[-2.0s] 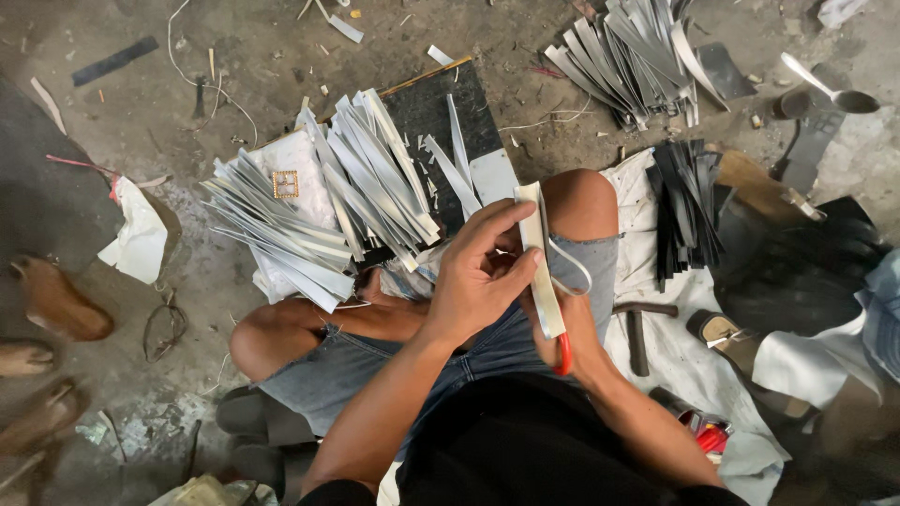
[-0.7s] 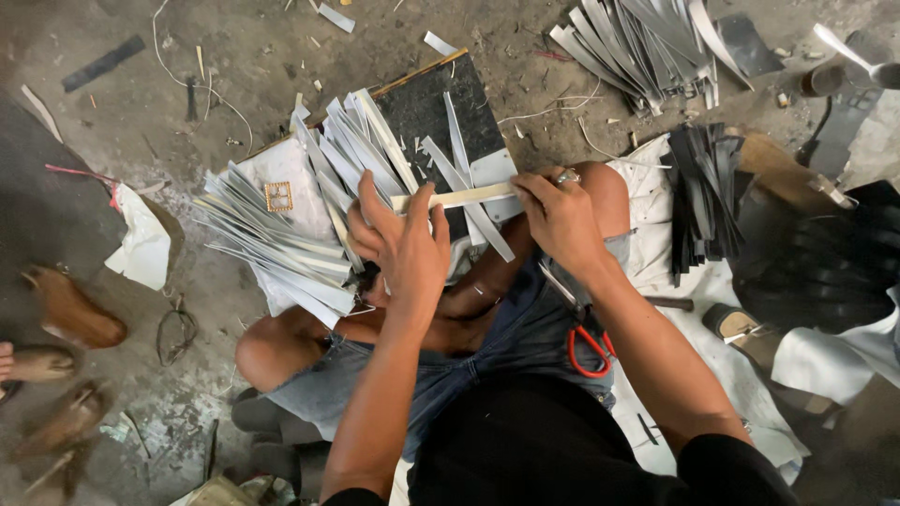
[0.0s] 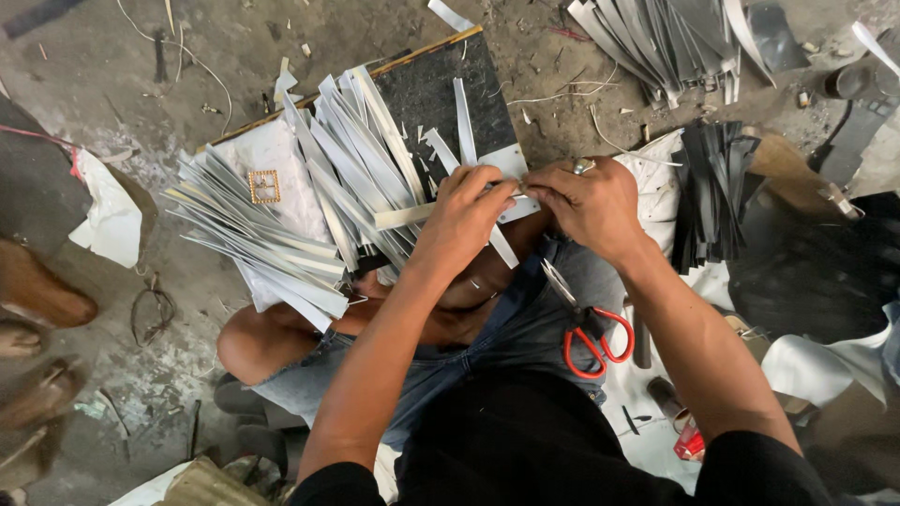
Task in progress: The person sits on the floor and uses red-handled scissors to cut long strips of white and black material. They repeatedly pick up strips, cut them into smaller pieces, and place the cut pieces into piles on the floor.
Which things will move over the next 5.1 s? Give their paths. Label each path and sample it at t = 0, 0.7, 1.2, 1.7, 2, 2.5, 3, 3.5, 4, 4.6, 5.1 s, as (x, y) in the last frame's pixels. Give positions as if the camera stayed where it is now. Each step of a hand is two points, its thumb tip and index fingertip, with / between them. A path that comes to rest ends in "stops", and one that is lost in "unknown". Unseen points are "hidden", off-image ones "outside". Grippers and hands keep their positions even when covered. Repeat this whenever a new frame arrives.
narrow white strip: (422, 214) (424, 216) (425, 241) (423, 237) (425, 237) (521, 182) (518, 188) (515, 191) (515, 193) (527, 176) (599, 138)
left hand: (511, 207)/(512, 189) (509, 209)/(520, 197) (518, 200)/(524, 188) (522, 198)/(523, 189) (524, 196)/(525, 183) (527, 192)/(524, 184) (530, 189)/(524, 184) (529, 190)/(525, 186) (532, 194)/(527, 189) (538, 206)/(545, 187) (552, 202)/(564, 181)
right hand: (531, 191)/(530, 180) (553, 202)/(533, 186) (535, 160)/(542, 171) (536, 154)/(537, 173) (532, 156)/(534, 174) (530, 149)/(533, 171) (518, 151)/(522, 170) (513, 155)/(521, 170) (511, 152)/(525, 161) (540, 136)/(550, 135) (686, 218)/(666, 231)

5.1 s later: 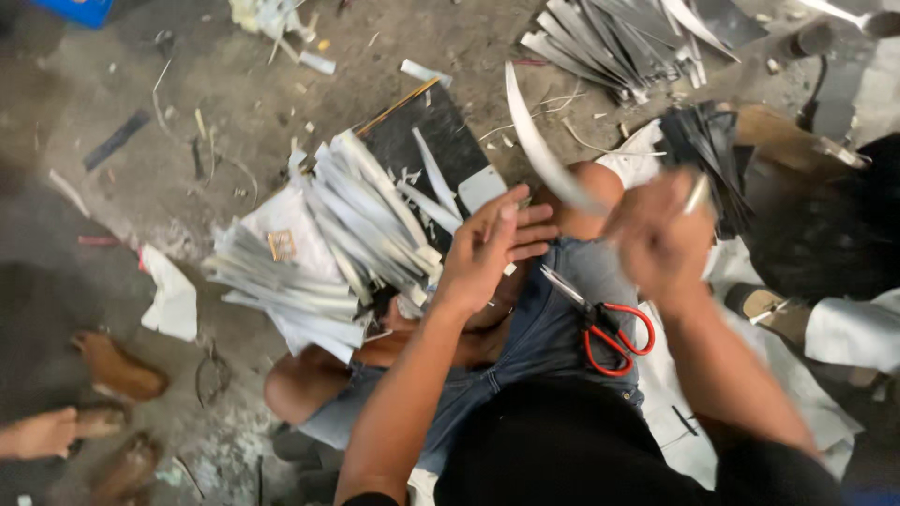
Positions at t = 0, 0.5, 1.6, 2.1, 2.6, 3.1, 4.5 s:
narrow white strip: (541, 152) (484, 265) (507, 277) (439, 262) (432, 275) (512, 251) (627, 263)
square gold buckle: (283, 246) (283, 246) hidden (418, 287) (440, 293) hidden hidden
left hand: (512, 214)/(524, 194) (469, 256)/(480, 245) (311, 237)/(310, 223) (435, 292)/(419, 263) (435, 300)/(438, 273) (346, 261)/(343, 244) (434, 305)/(438, 289)
right hand: (637, 208)/(616, 222) (518, 311)/(514, 296) (518, 292)/(514, 282) (473, 292)/(475, 291) (469, 299)/(471, 295) (523, 273)/(523, 262) (655, 309)/(658, 298)

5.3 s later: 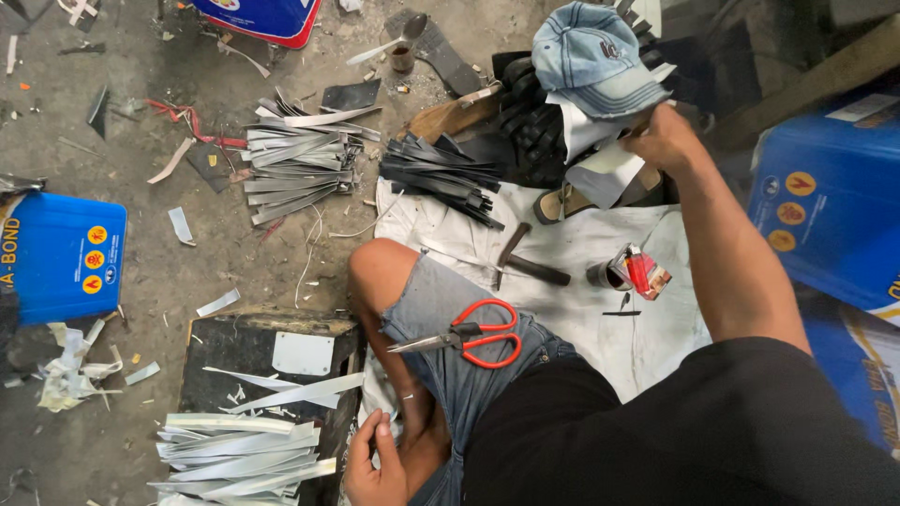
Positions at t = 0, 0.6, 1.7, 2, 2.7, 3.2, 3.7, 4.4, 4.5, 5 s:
wide silver-white sheet: (605, 152) (635, 120) (468, 301) (449, 342) (448, 341) (421, 331) (433, 368) (442, 359) (440, 361) (415, 345)
small beige material piece: hidden (619, 77) (429, 253) (473, 254) stops
curved silver-white scrap sheet: hidden hidden (596, 172) (596, 172) (596, 172) (596, 172) (596, 172) (615, 168) (614, 168) (617, 133)
light blue denim cap: (593, 59) (560, 54) (551, 71) stops
left hand: (383, 427)/(378, 413) (402, 418)/(398, 402) (394, 351)/(381, 315) (401, 352)/(412, 333) (355, 379)/(366, 365) (347, 445)/(352, 433) (342, 469)/(329, 460) (379, 420)/(369, 407) (376, 424)/(367, 412) (358, 394)/(348, 385)
right hand: (613, 144)/(619, 127) (675, 88)/(671, 80) (519, 264)/(505, 256) (470, 320)/(456, 299) (524, 279)/(517, 271) (532, 239)/(530, 229) (496, 264)/(495, 257) (597, 228)/(610, 176) (623, 205)/(613, 190) (629, 175)/(631, 175)

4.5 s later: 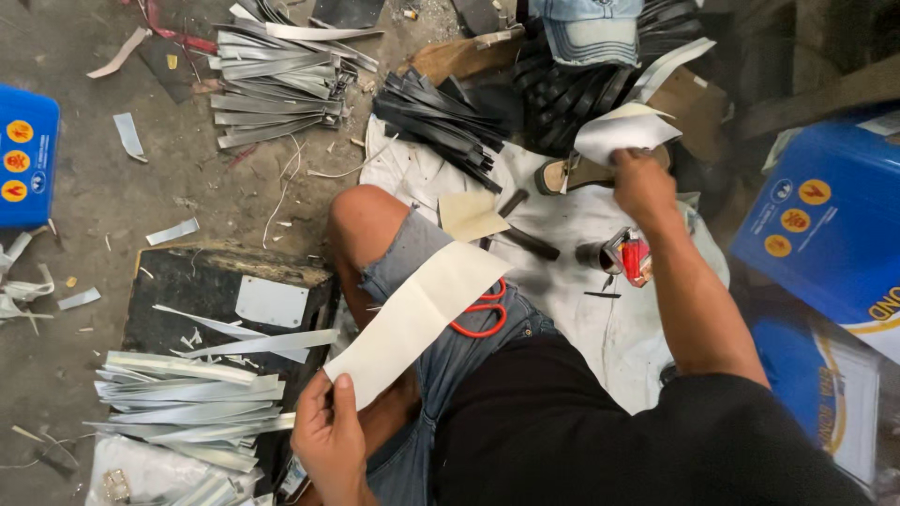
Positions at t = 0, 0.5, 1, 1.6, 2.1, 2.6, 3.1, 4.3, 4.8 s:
red-handled scissors: (471, 312) (471, 312) (466, 298) (466, 268) (414, 248) (419, 207) (487, 317) (448, 318) (430, 320)
wide silver-white sheet: (416, 320) (394, 307) (370, 288) (402, 264) (390, 273) (361, 263) (349, 244) (330, 262) (317, 271)
curved silver-white scrap sheet: (622, 132) (633, 95) (607, 174) stops
left hand: (344, 381)/(335, 367) (328, 354)/(317, 344) (435, 369)/(429, 359) (431, 346)/(422, 327) (433, 352)/(419, 326) (383, 311)/(340, 266) (380, 297)/(311, 248) (372, 317)/(292, 270) (357, 317)/(271, 277)
right hand: (621, 173)/(614, 156) (639, 142)/(641, 142) (494, 301)/(477, 266) (476, 277)/(488, 271) (424, 273)/(436, 258) (433, 214)/(438, 210) (505, 331)/(490, 315) (462, 329)/(469, 327) (445, 332)/(443, 318)

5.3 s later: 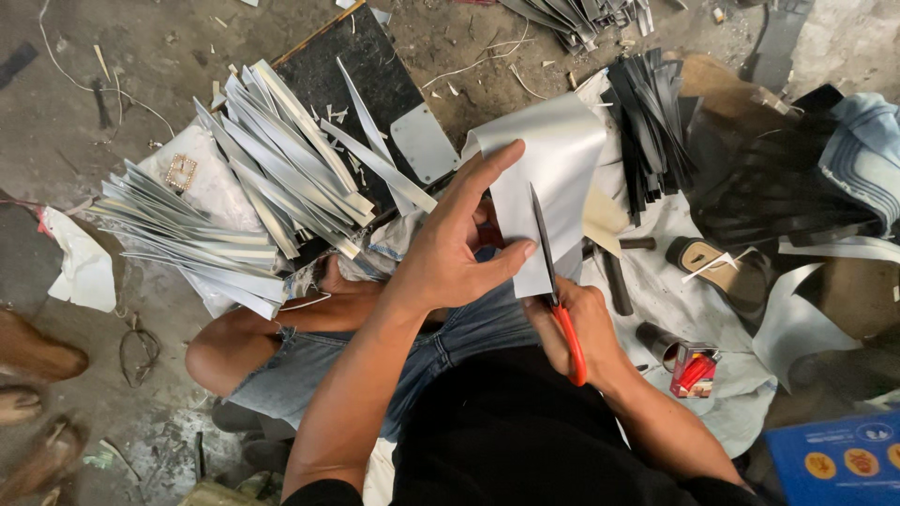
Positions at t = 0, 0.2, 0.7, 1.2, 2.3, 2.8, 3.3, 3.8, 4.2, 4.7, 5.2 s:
red-handled scissors: (554, 292) (546, 298) (544, 275) (538, 283) (526, 280) (533, 283) (572, 288) (648, 294) (665, 207) (580, 274) (580, 274)
wide silver-white sheet: (546, 176) (527, 151) (541, 154) (520, 145) (514, 131) (523, 132) (547, 212) (622, 195) (549, 211) (541, 211) (627, 129)
broad silver-white strip: hidden hidden hidden hidden hidden hidden (459, 270) (530, 263) (549, 149) (354, 206) (283, 252)
long tapered white strip: (380, 166) (380, 166) (380, 166) (380, 166) (380, 166) (380, 166) (380, 166) (380, 166) (380, 166) (380, 166) (357, 180)
left hand: (526, 248)/(515, 147) (509, 221)/(482, 123) (512, 239)/(490, 133) (498, 230)/(455, 121) (485, 212)/(446, 118) (493, 246)/(467, 129) (451, 289)/(523, 170) (534, 266)/(624, 155) (520, 173)/(511, 100) (355, 231)/(343, 181) (289, 283)/(230, 248)
right hand: (531, 302)/(538, 302) (525, 303)/(534, 309) (520, 296)/(522, 261) (521, 294)/(526, 289) (507, 279)/(514, 284) (515, 285)/(520, 296) (567, 301)/(575, 295) (623, 300)/(638, 322) (639, 218)/(674, 223) (560, 227)/(577, 190) (417, 188)/(428, 145)

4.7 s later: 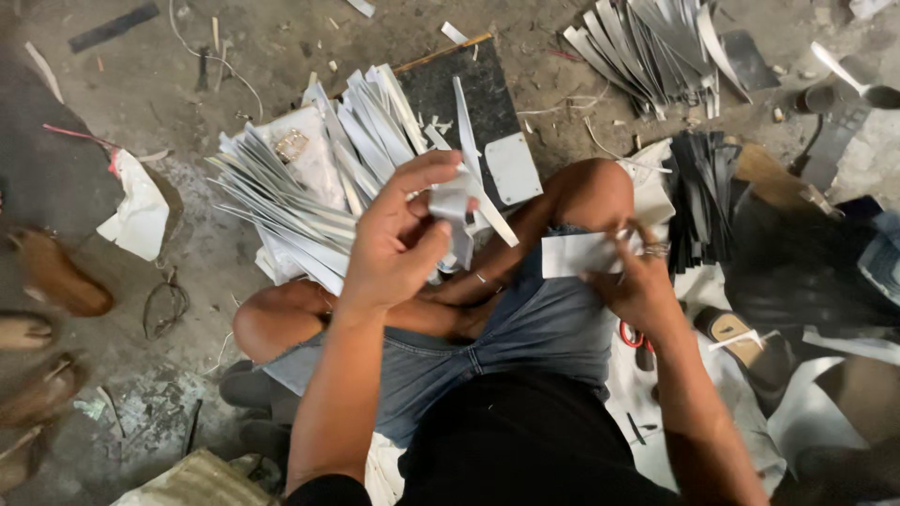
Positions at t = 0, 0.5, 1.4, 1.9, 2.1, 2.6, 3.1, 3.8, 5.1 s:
wide silver-white sheet: (588, 254) (669, 202) stops
broad silver-white strip: (453, 208) (400, 230) (430, 262) (495, 197) (502, 200) (501, 198) (505, 199) (513, 200) (520, 198)
long tapered white strip: (481, 200) (441, 190) (423, 125) stops
left hand: (444, 231)/(454, 184) (388, 261)/(370, 214) (364, 258)/(357, 222) (483, 210)/(488, 188) (493, 205)/(495, 187) (486, 210)/(498, 192) (487, 205)/(495, 200) (497, 205)/(510, 187) (507, 205)/(513, 191)
right hand: (599, 274)/(621, 244) (483, 212)/(502, 177) (485, 270)/(478, 264) (509, 195)/(513, 179) (517, 197)/(517, 179) (526, 195)/(517, 184) (535, 211)/(512, 185) (523, 169)/(525, 185) (528, 168)/(531, 187)

